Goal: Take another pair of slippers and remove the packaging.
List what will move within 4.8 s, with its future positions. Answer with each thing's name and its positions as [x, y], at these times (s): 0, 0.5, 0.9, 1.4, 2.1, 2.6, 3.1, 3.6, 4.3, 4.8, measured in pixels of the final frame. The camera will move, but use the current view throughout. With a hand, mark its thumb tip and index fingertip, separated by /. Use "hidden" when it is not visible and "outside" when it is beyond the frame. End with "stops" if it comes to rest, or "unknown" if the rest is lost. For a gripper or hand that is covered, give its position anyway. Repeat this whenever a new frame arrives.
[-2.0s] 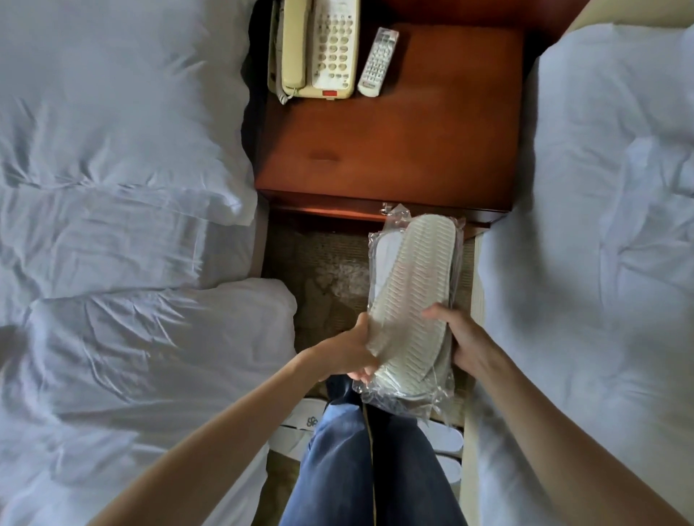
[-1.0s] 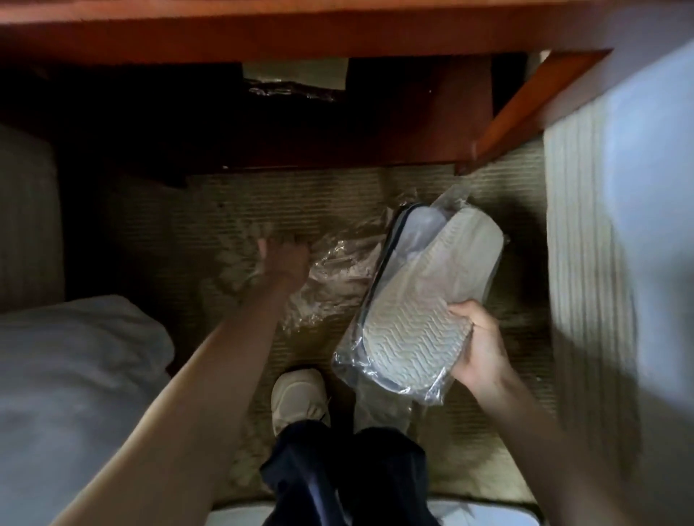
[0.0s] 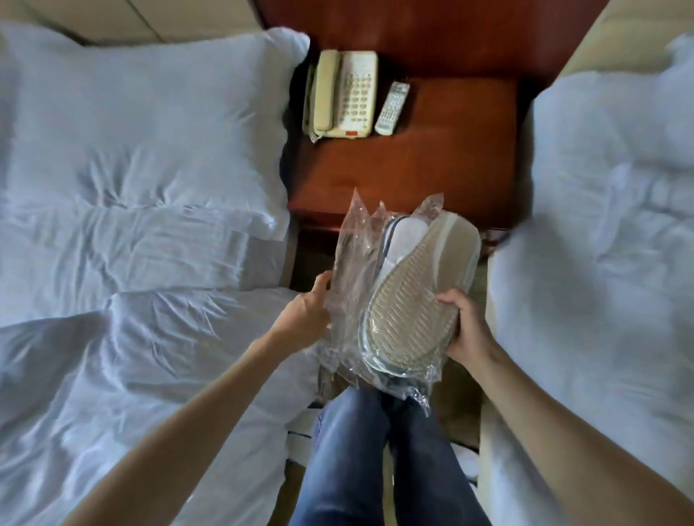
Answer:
white slipper with grey trim: [393, 271] [340, 353] outside outside outside outside outside outside outside outside
pair of white slippers with textured soles: [421, 293] [378, 375] outside outside outside outside outside outside outside outside
empty clear plastic wrapper: [352, 284] outside hidden hidden hidden hidden hidden hidden hidden outside
clear plastic slipper bag: [382, 271] [326, 352] outside outside outside outside outside outside outside outside
clear plastic slipper bag: [419, 296] [375, 380] outside outside outside outside outside outside outside outside
left hand: [321, 313]/[330, 272] [258, 391]/[285, 378] outside outside outside outside outside outside outside outside
right hand: [436, 295]/[425, 288] [393, 391]/[385, 368] outside outside outside outside outside outside outside outside

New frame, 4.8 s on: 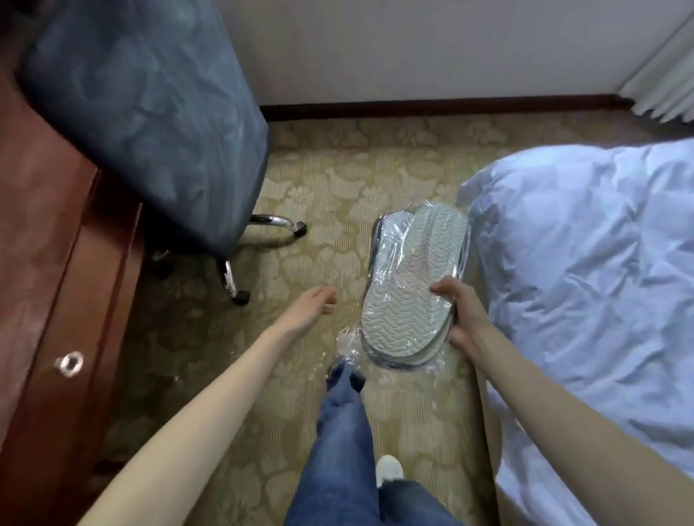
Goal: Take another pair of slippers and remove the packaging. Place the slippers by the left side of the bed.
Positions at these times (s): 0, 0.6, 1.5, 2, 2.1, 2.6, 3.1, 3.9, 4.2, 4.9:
white slipper with grey trim: [388, 266] [421, 78] outside outside outside outside [648, 97] [593, 166] [591, 172] [583, 170]
pair of white slippers with textured soles: [418, 282] [450, 92] outside outside outside outside [630, 135] [595, 139] stops
clear plastic slipper bag: [380, 266] [413, 77] outside outside outside outside [647, 97] [590, 166] [590, 172] [583, 169]
clear plastic slipper bag: [418, 285] [450, 95] [609, 2] outside outside outside [626, 137] [593, 141] stops
left hand: [332, 289]/[340, 297] [415, 80]/[411, 104] outside outside outside outside [672, 78]/[640, 96] [605, 152]/[595, 159] [595, 164]/[589, 166] [610, 141]/[610, 146]
right hand: [427, 292]/[409, 279] [465, 88]/[448, 84] [609, 13]/[607, 9] outside outside outside [627, 139]/[626, 147] [591, 186]/[594, 185] [612, 170]/[609, 173] [600, 164]/[599, 165]

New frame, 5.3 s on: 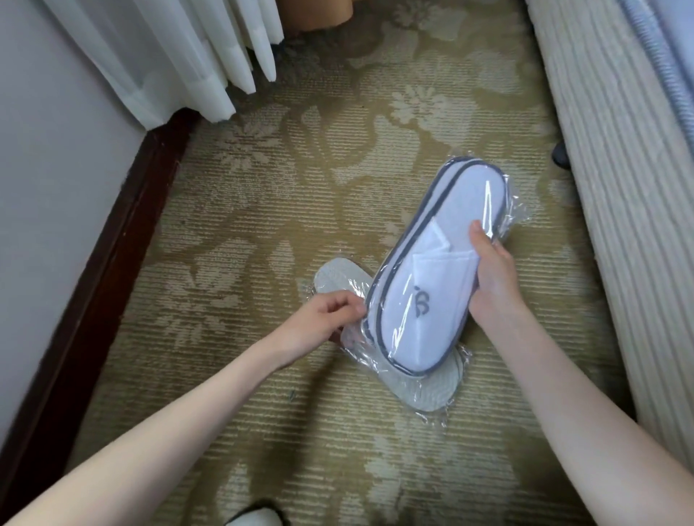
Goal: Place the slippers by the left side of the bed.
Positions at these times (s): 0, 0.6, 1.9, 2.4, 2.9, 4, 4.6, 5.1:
white slipper with grey trim: [445, 266] [456, 280] [370, 291] [342, 283] [264, 197] [391, 210] [402, 187] [438, 172]
white slipper with grey trim: [407, 255] [431, 252] [369, 252] [341, 243] [311, 245] [436, 246] [458, 232] [461, 222]
clear plastic slipper bag: [436, 271] [446, 286] [424, 273] [473, 272] [487, 285] [377, 401] stops
left hand: [364, 310]/[368, 315] [331, 325]/[339, 329] [279, 283]/[289, 274] [231, 266]/[244, 251] [167, 255]/[186, 253] [315, 226]/[307, 232] [346, 190]/[339, 177] [384, 172]/[384, 154]
right hand: [467, 221]/[461, 221] [492, 246]/[477, 253] [490, 254]/[479, 256] [525, 279]/[507, 263] [530, 335]/[533, 329] [422, 249]/[425, 241] [476, 238]/[478, 230] [480, 224]/[477, 223]

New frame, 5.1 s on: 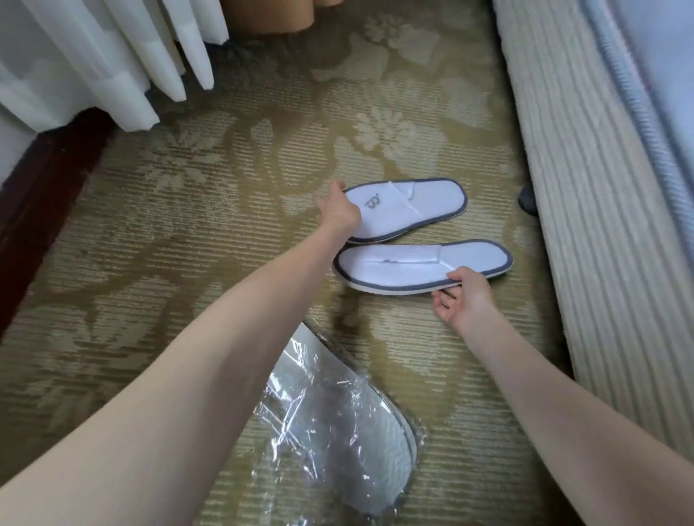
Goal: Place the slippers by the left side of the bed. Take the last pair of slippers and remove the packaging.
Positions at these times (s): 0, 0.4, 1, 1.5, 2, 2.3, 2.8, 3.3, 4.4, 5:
white slipper with grey trim: [401, 208] [392, 197] stops
white slipper with grey trim: [423, 267] [399, 255] [393, 244] stops
pair of white slippers with textured soles: [342, 418] [342, 418] [342, 418] [342, 418] [342, 418] [342, 418] [327, 420] [344, 372] hidden hidden
clear plastic slipper bag: [314, 450] [314, 450] [314, 450] [314, 450] [314, 450] [305, 475] [256, 469] [254, 415] hidden hidden
clear plastic slipper bag: [342, 418] [342, 418] [342, 418] [342, 418] [342, 418] [342, 418] [325, 421] [337, 370] hidden hidden
left hand: [339, 208]/[341, 186] [320, 198]/[303, 191] [298, 246]/[303, 243] [289, 292]/[295, 276] [309, 435]/[284, 375] [261, 446]/[272, 446] [205, 395]/[214, 414] [148, 384]/[164, 390] unknown
right hand: [443, 278]/[440, 275] [417, 267]/[415, 264] [406, 263]/[403, 263] [404, 281]/[399, 278] [330, 423]/[329, 379] [351, 402]/[361, 378] [334, 453]/[376, 415] [357, 446]/[387, 390] unknown

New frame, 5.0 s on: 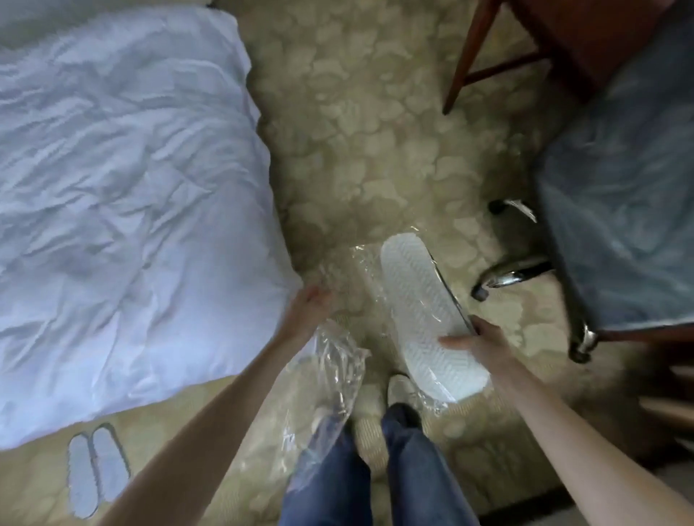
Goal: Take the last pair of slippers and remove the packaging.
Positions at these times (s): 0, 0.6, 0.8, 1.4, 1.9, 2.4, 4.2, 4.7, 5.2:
pair of white slippers with textured soles: [429, 319] [476, 336] [477, 336] [461, 302] [424, 133] outside outside outside outside
empty clear plastic wrapper: outside outside [425, 338] [405, 310] [364, 138] [334, 10] outside outside outside
clear plastic slipper bag: [317, 401] [269, 341] [307, 327] [342, 337] [334, 250] [309, 168] outside outside outside
clear plastic slipper bag: [423, 319] [473, 335] [475, 335] [459, 301] [421, 133] outside outside outside outside
left hand: [326, 294]/[332, 307] [421, 315]/[420, 306] [428, 325]/[431, 309] [416, 290]/[406, 297] [353, 132]/[365, 110] outside outside outside outside
right hand: [437, 349]/[445, 332] [470, 348]/[479, 350] [469, 349]/[478, 352] [458, 313]/[466, 318] [424, 155]/[434, 148] outside outside outside outside

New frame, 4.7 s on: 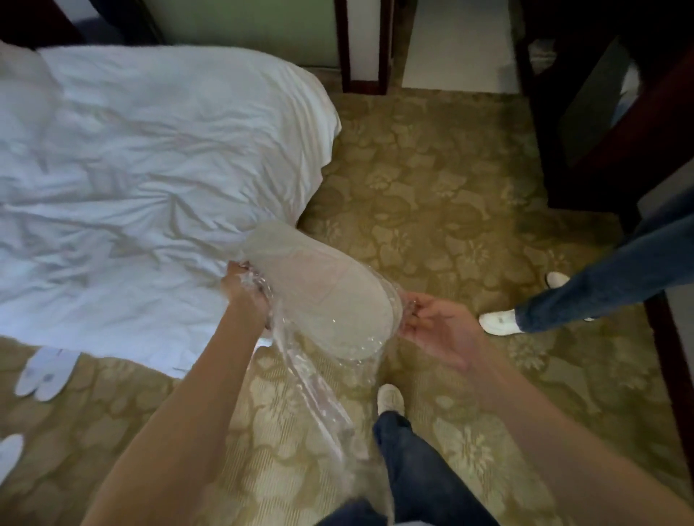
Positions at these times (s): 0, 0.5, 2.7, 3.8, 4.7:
pair of white slippers with textured soles: [323, 291] [361, 121] outside outside outside
empty clear plastic wrapper: [320, 396] [339, 240] outside outside [196, 8]
clear plastic slipper bag: [314, 390] [334, 234] outside outside [199, 7]
clear plastic slipper bag: [323, 295] [357, 127] outside outside [197, 5]
left hand: [238, 265]/[249, 265] [296, 126]/[309, 129] outside outside [158, 6]/[160, 11]
right hand: [409, 316]/[386, 298] [404, 97]/[404, 95] outside outside outside

